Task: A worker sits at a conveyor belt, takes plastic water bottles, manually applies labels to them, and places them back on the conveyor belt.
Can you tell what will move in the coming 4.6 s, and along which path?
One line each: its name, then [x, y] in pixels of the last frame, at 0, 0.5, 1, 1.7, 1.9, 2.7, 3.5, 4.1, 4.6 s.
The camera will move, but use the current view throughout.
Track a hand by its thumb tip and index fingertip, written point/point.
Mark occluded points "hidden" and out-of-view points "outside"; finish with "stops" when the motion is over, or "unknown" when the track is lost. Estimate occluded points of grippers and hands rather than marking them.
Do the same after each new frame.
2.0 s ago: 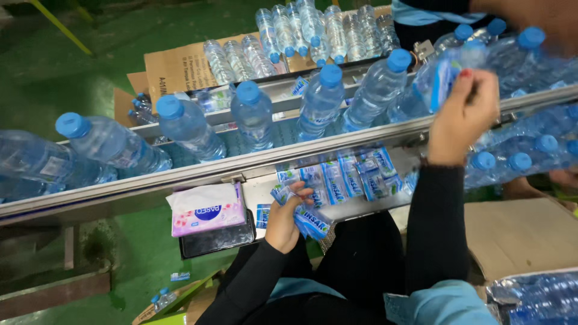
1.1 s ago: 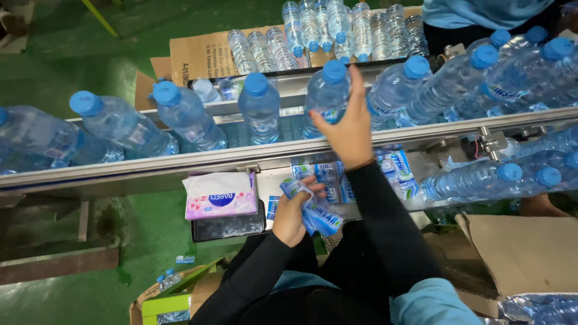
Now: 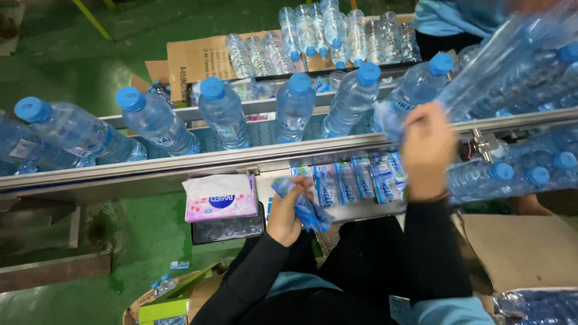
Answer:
bunch of blue sleeve labels: [304, 206] [276, 194] [263, 203] [243, 203] [253, 202] [273, 210] [235, 195] [253, 204] [231, 202]
blue sleeve label: hidden [304, 187] [268, 71] hidden hidden hidden hidden hidden hidden
blue sleeve label: hidden hidden hidden hidden [264, 201] [329, 152] hidden hidden hidden
blue sleeve label: hidden hidden hidden hidden hidden hidden [255, 196] [245, 67] hidden
left hand: [304, 189]/[304, 183] [292, 189]/[284, 182] [260, 196]/[259, 175] [237, 190]/[235, 191] [257, 188]/[250, 194] [274, 196]/[276, 186] [247, 186]/[236, 181] [248, 189]/[249, 178] [235, 190]/[231, 195]
right hand: [417, 132]/[407, 133] [311, 196]/[312, 182] [269, 87]/[274, 91] [214, 175]/[242, 125] [270, 202]/[274, 195] [347, 150]/[353, 166] [254, 202]/[258, 190] [256, 84]/[263, 92] [231, 205]/[242, 182]

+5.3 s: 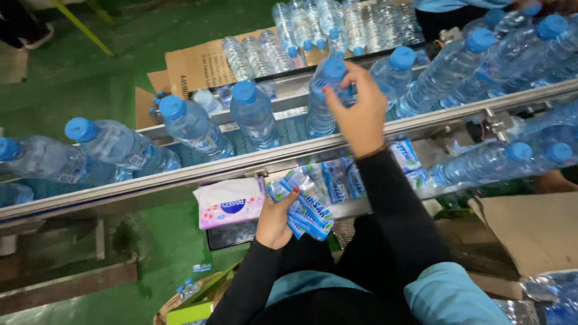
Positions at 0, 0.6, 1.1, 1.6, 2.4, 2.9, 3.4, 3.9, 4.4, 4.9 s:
bunch of blue sleeve labels: [304, 209] [291, 198] [303, 209] [292, 208] [289, 197] [294, 195] [304, 194] [311, 196] [314, 183] [333, 193]
blue sleeve label: hidden [305, 191] [371, 117] [309, 71] hidden hidden hidden hidden hidden hidden
blue sleeve label: hidden hidden hidden hidden [352, 161] [316, 99] hidden hidden hidden hidden
blue sleeve label: hidden hidden hidden hidden hidden hidden [336, 182] [354, 87] hidden hidden
blue sleeve label: hidden hidden hidden hidden hidden hidden hidden hidden [337, 165] [396, 77]
left hand: [297, 197]/[292, 190] [294, 189]/[288, 183] [296, 197]/[298, 181] [283, 191]/[287, 186] [287, 187]/[284, 170] [285, 180]/[283, 182] [308, 179]/[304, 175] [301, 180]/[305, 171] [325, 172]/[317, 165] [324, 175]/[330, 168]
right hand: [330, 95]/[346, 96] [314, 193]/[313, 191] [360, 127]/[363, 127] [315, 84]/[322, 90] [378, 158]/[372, 160] [302, 117]/[348, 71] [351, 180]/[355, 174] [335, 100]/[381, 59] [355, 182]/[353, 178] [381, 86]/[422, 62]

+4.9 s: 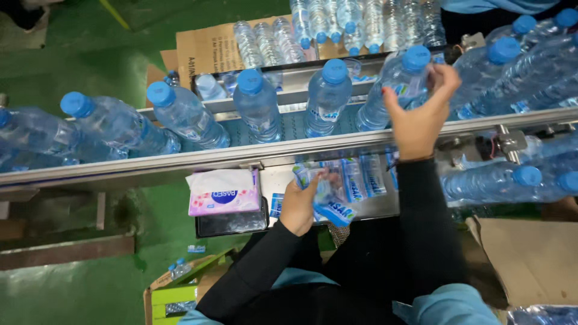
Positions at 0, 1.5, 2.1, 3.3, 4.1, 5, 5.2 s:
bunch of blue sleeve labels: [325, 199] hidden [377, 253] [94, 164] [35, 171] [326, 239] [332, 242]
blue sleeve label: hidden hidden [397, 262] [119, 119] hidden hidden hidden
right hand: [388, 93]/[434, 72] [382, 302]/[398, 215] [410, 276]/[432, 250] [123, 137]/[132, 93] [284, 310]/[280, 294] [347, 251]/[348, 238] [364, 251]/[363, 248]

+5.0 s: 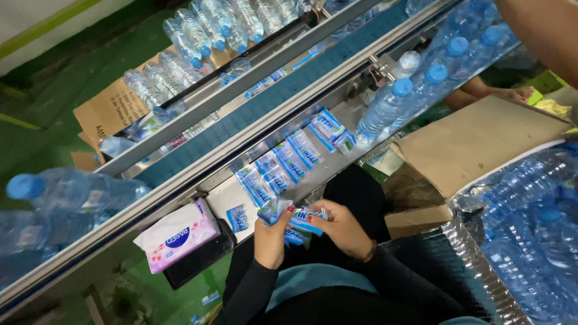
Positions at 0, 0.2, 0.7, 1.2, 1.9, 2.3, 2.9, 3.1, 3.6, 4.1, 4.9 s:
bunch of blue sleeve labels: [287, 223] [294, 222] [283, 235] [281, 240] [265, 247] [256, 242] [249, 247] [246, 247] [204, 250] [221, 230] [195, 238]
water bottle with blue cap: [385, 110] [385, 110] [385, 111] [386, 111] [243, 79] [232, 93] [155, 131] [134, 151] [72, 200] stops
blue sleeve label: [307, 219] [312, 216] [392, 100] [388, 108] [236, 79] [222, 102] [148, 139] [131, 158] hidden hidden hidden
blue sleeve label: hidden hidden hidden hidden hidden hidden hidden hidden hidden [229, 220] [154, 151]
left hand: [291, 215]/[290, 216] [293, 212]/[293, 207] [281, 217]/[282, 211] [280, 227]/[280, 218] [251, 231]/[258, 219] [244, 230]/[254, 217] [238, 237]/[245, 223] [227, 237]/[237, 223] [196, 239]/[200, 234] [217, 211]/[215, 215] [190, 231]/[186, 239]
right hand: [309, 223]/[306, 212] [322, 216]/[321, 213] [388, 105]/[404, 106] [376, 117]/[413, 105] [238, 93]/[247, 45] [237, 106]/[219, 77] [145, 149]/[155, 110] [128, 173]/[137, 131] [156, 251]/[154, 207] [235, 221]/[233, 217] [155, 169]/[162, 114]

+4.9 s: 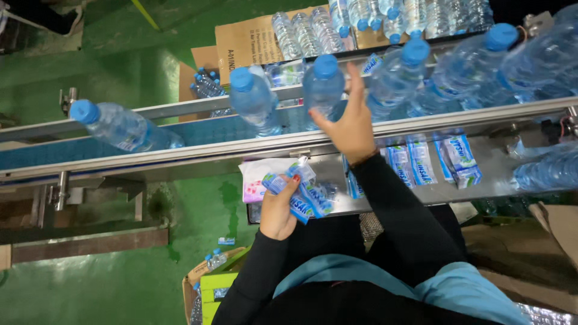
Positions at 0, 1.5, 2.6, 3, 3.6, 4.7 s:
bunch of blue sleeve labels: [299, 192] [385, 194] [365, 201] [329, 203] [349, 212] [341, 220]
blue sleeve label: hidden hidden [572, 132] outside hidden hidden
left hand: [297, 184]/[292, 189] [383, 180]/[392, 178] [370, 180]/[377, 175] [329, 188]/[336, 184] [349, 200]/[353, 196] [346, 206]/[347, 204]
right hand: [313, 117]/[358, 71] [460, 59]/[521, 29] outside outside [530, 171]/[533, 168] [453, 135]/[473, 128]

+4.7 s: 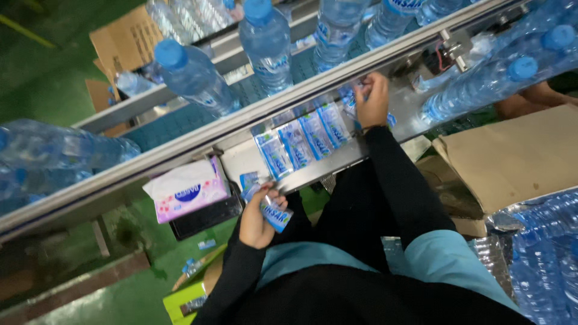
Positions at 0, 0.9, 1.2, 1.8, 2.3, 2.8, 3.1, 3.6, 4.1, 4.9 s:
bunch of blue sleeve labels: [269, 208] [290, 209] [296, 185] [291, 199] [276, 196] [247, 202] [232, 208] [223, 204] [232, 204] [203, 204]
small stack of blue labels: [334, 125] [334, 115] [300, 184] hidden hidden hidden hidden hidden hidden hidden
blue sleeve label: hidden hidden hidden [299, 193] [292, 189] [210, 26] [167, 102] hidden hidden hidden
blue sleeve label: hidden hidden hidden hidden hidden hidden hidden [236, 203] [251, 58] hidden
left hand: [269, 193]/[272, 190] [288, 192]/[295, 187] [291, 166]/[305, 162] [293, 179]/[289, 177] [281, 182]/[281, 175] [241, 193]/[254, 178] [228, 199]/[237, 186] [232, 186]/[226, 185] [230, 189]/[232, 183] [218, 189]/[213, 183]
right hand: [355, 88]/[369, 76] [331, 128]/[327, 122] [300, 210]/[299, 189] [308, 191]/[306, 187] [303, 183]/[299, 181] [248, 38]/[239, 34] [163, 112]/[162, 64] [237, 205]/[239, 196] [263, 53]/[270, 55] [199, 215]/[214, 182]

